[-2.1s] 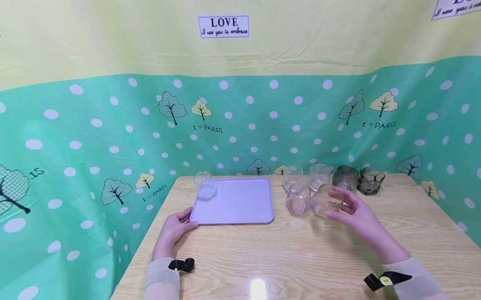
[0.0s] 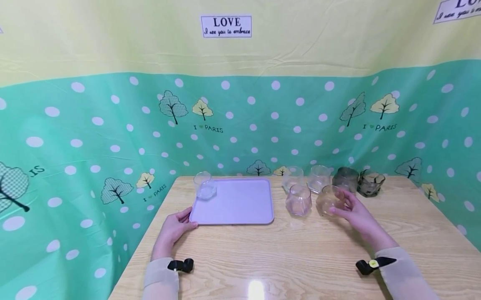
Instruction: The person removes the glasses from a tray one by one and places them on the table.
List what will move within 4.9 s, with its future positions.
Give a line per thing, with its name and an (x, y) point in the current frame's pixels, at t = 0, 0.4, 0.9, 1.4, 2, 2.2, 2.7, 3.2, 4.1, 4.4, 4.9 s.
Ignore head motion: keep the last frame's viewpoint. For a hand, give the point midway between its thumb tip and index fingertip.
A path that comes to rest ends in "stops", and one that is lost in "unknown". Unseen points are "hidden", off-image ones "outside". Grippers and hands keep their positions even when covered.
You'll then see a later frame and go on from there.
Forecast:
right hand: (334, 200) (333, 201) (333, 201) (334, 201) (336, 193) (340, 188) (344, 184) (289, 187) (217, 197) (210, 194) (207, 190)

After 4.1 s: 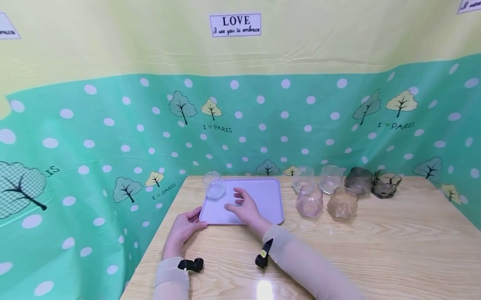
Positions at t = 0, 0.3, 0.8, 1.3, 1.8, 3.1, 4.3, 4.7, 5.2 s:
clear faceted glass: (214, 186) (214, 186) (216, 186) (215, 184) (214, 183) (225, 193) (308, 193) (323, 191) (351, 187)
right hand: (226, 198) (219, 194) (216, 190) (213, 185) (213, 183) (224, 190) (309, 192) (328, 192) (354, 185)

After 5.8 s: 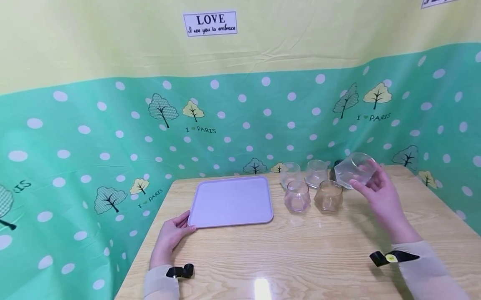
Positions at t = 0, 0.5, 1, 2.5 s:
clear faceted glass: (355, 171) (365, 176) (363, 189) (362, 197)
right hand: (361, 170) (370, 175) (369, 187) (367, 196)

